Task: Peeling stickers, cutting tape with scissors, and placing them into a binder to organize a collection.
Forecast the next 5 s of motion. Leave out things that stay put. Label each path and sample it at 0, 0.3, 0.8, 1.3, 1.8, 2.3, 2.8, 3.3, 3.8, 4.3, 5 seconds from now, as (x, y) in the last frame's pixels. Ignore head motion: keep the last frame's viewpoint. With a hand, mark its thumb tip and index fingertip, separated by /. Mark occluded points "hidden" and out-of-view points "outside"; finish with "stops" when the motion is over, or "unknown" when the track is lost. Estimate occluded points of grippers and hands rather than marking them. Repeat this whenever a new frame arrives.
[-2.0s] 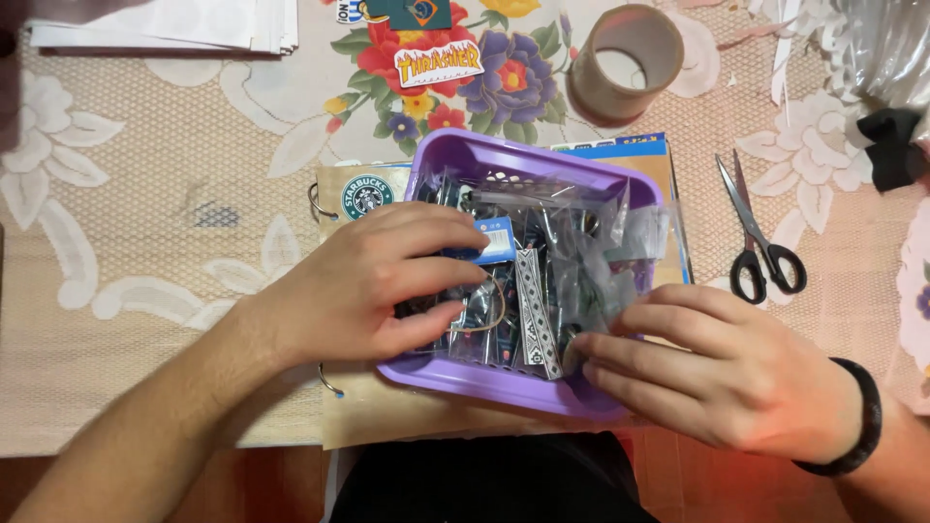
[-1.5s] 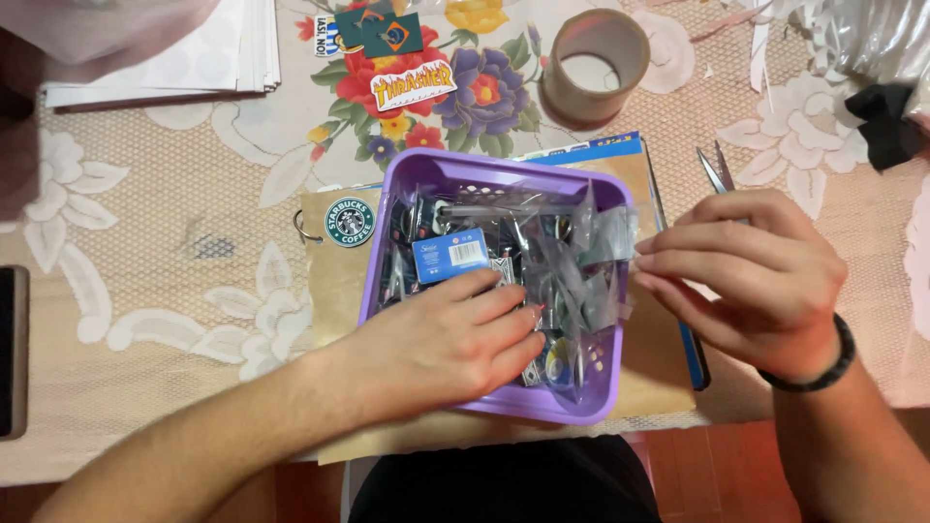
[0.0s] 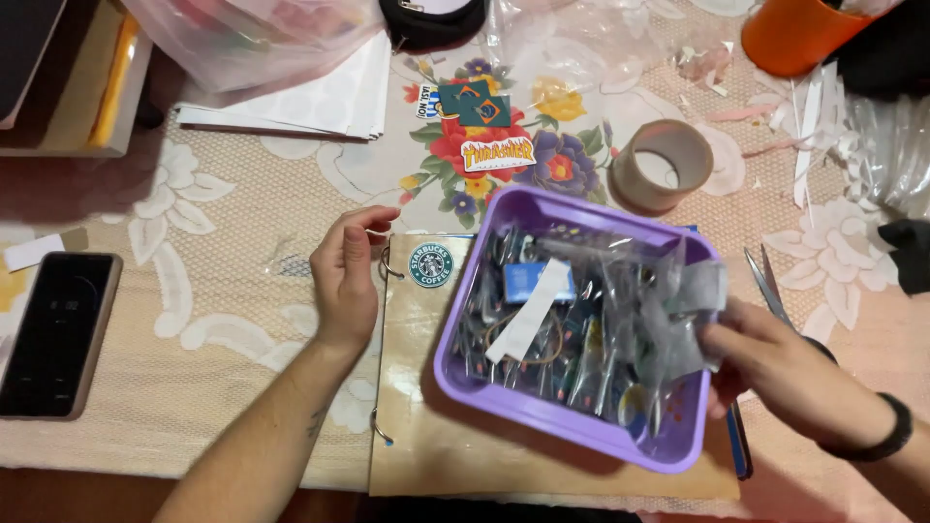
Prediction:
purple plastic basket: (578, 325) (645, 50) (542, 22) outside stops
roll of clear packing tape: (661, 166) (661, 166) (661, 166) (661, 166) (680, 164) (650, 260) (667, 301) (632, 318) (609, 324) (604, 345) (667, 344)
left hand: (358, 225)/(394, 216) (376, 214)/(395, 211) (415, 226)/(405, 203) (425, 240)/(423, 221) (543, 414)/(546, 323) (576, 345)/(580, 316) (629, 337)/(635, 330) (614, 353)/(605, 346) (599, 320)/(602, 317) (597, 345)/(597, 338) (635, 337)/(629, 325)
right hand: (698, 335)/(693, 352) (733, 95)/(707, 91) outside (668, 135)/(675, 100) (678, 216)/(687, 196) (649, 324)/(652, 311) (656, 353)/(647, 341) (640, 384)/(628, 362) (607, 380)/(609, 347) (606, 401)/(628, 383) (742, 315)/(760, 279)

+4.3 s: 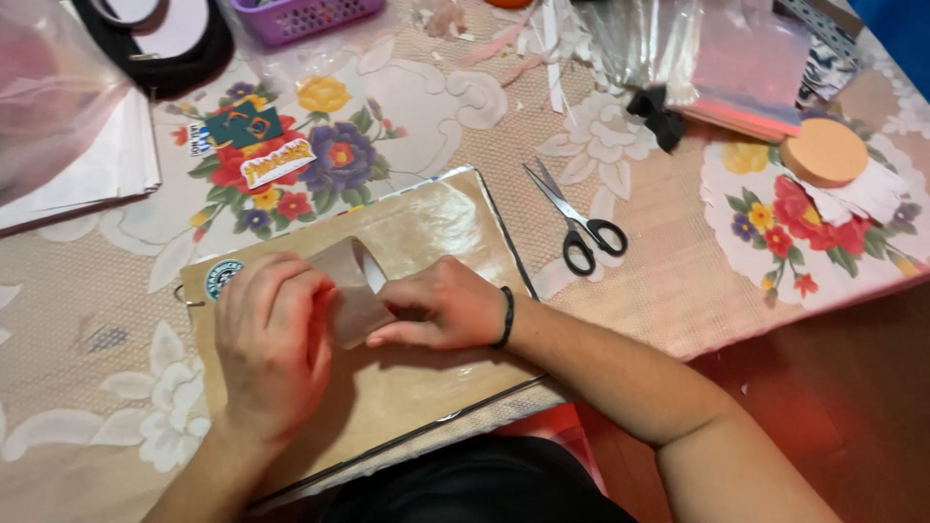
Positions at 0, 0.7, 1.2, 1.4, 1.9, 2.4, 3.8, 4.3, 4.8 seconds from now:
roll of clear packing tape: (349, 291) (356, 267) (333, 306) (343, 316) (343, 285) (334, 294) (346, 293) (337, 294) (335, 295)
black-handled scissors: (577, 219) (574, 220) (571, 220) (552, 223) (473, 205) (431, 204) (438, 193) (492, 202) (427, 213)
left hand: (324, 291)/(324, 286) (312, 270)/(300, 262) (327, 245)/(309, 258) (335, 233)/(332, 241) (333, 191)/(348, 203) (318, 196)/(339, 212) (324, 230)/(349, 162) (324, 231)/(311, 137) (326, 231)/(304, 142)
right hand: (375, 338)/(403, 316) (503, 222)/(509, 186) (587, 253)/(590, 230) (568, 260)/(546, 226) (507, 270)/(470, 221) (460, 268)/(411, 222) (445, 225)/(431, 184) (502, 259)/(491, 199) (450, 270)/(432, 225)

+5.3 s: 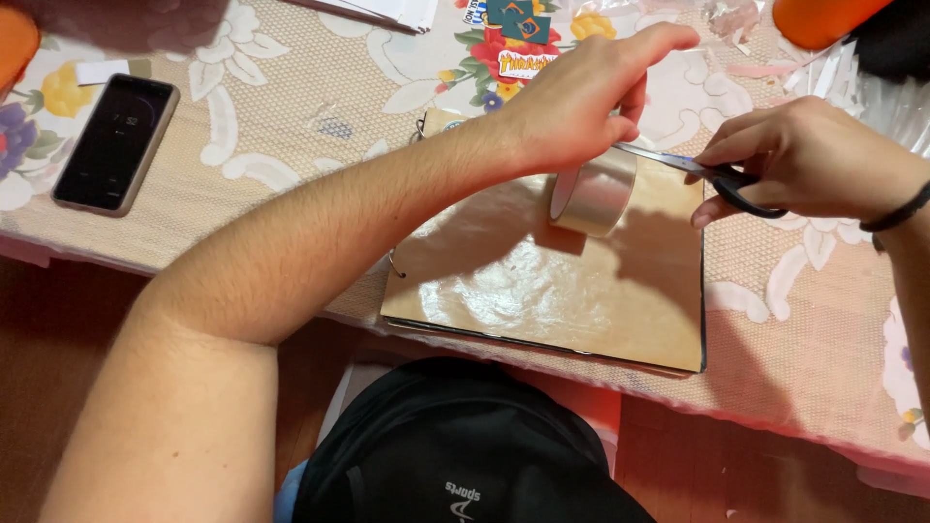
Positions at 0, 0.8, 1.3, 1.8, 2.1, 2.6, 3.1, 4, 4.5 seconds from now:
roll of clear packing tape: (593, 193) (601, 192) (604, 192) (608, 192) (611, 190) (615, 193) (596, 195) (695, 43) (695, 43)
black-handled scissors: (703, 170) (773, 149) (781, 201) stops
piece of clear tape: hidden outside (650, 4) (640, 9) (645, 11) (642, 25) outside (585, 9) (579, 45)
left hand: (622, 129)/(694, 43) (601, 155)/(643, 18) (619, 158)/(643, 20) (623, 161)/(637, 26) (626, 161)/(640, 34) (623, 164)/(638, 43) (638, 179)/outside (520, 101)/(558, 4) (582, 198)/(589, 47)
right hand: (702, 224)/(699, 185) (726, 188)/(769, 162) (723, 197)/(740, 176) (637, 165)/(650, 171) (639, 168)/(649, 163) (624, 185)/(678, 148) (605, 240)/(600, 222) (664, 29)/(622, 41) (667, 89)/(671, 94)

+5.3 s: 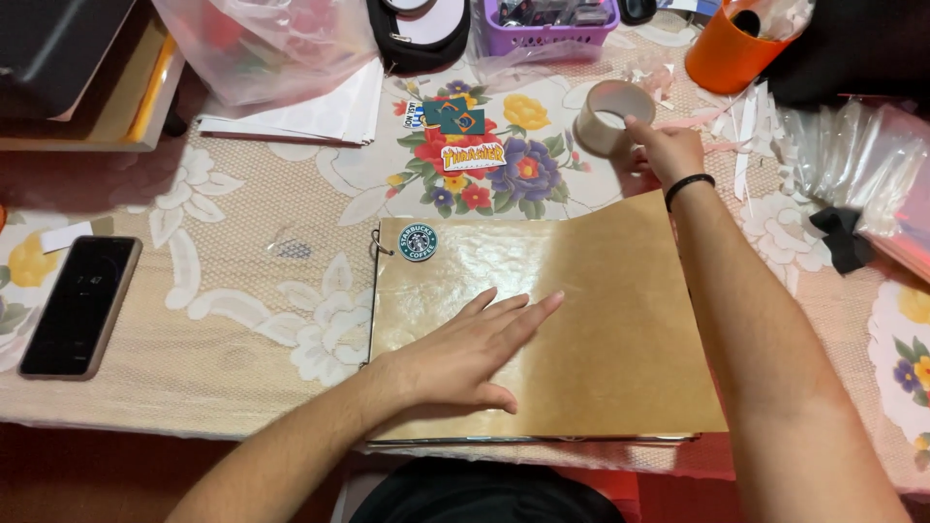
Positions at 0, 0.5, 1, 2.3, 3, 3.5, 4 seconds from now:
black-handled scissors: (706, 295) (706, 295) (710, 289) (718, 397) (598, 490) (604, 467) (598, 439)
piece of clear tape: (559, 295) (636, 315) (604, 288) (551, 263) (596, 324) (604, 349) (554, 294)
left hand: (516, 420)/(561, 294) (574, 414)/(632, 312) (598, 302)/(603, 286) (565, 348)/(548, 261) (565, 339)/(564, 340) (581, 348)/(577, 341) (570, 340)/(549, 298)
right hand: (625, 122)/(642, 141) (715, 239)/(733, 230) (717, 305)/(714, 271) (633, 333)/(685, 331) (558, 498)/(588, 442) (547, 468)/(584, 438) (542, 441)/(583, 427)

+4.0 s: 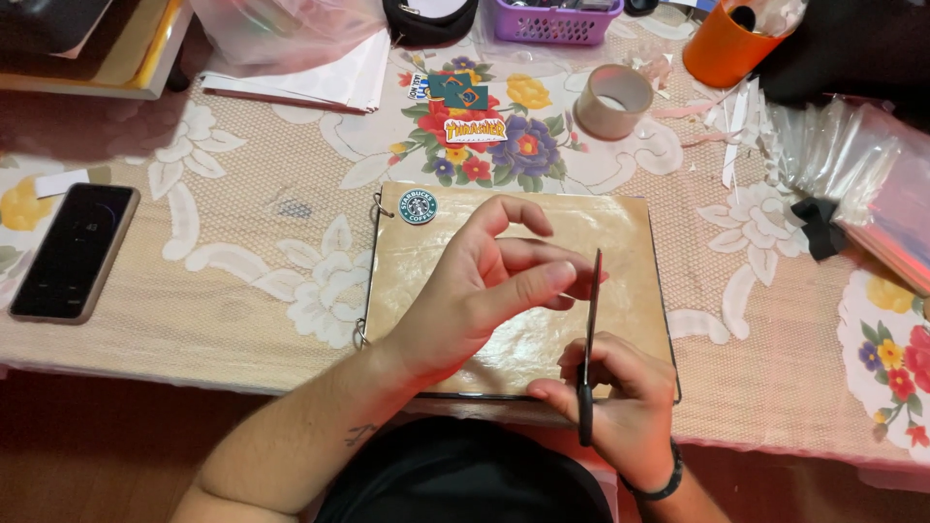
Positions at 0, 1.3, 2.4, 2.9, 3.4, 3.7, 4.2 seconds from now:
black-handled scissors: (586, 370) (643, 268) stops
piece of clear tape: (552, 234) (536, 176) (523, 161) (533, 160) (537, 159) (531, 170) (532, 168)
small piece of clear tape: (596, 276) (573, 313) (560, 305) (567, 309) stops
left hand: (565, 274)/(547, 240) (562, 321)/(531, 208) (555, 308)/(517, 176) (558, 311)/(526, 177) (564, 305)/(531, 175) (567, 325)/(529, 184) (565, 311)/(527, 183)
right hand: (531, 386)/(570, 375) (578, 323)/(582, 300) (580, 313)/(588, 290) (575, 311)/(578, 316) (583, 305)/(587, 307) stops

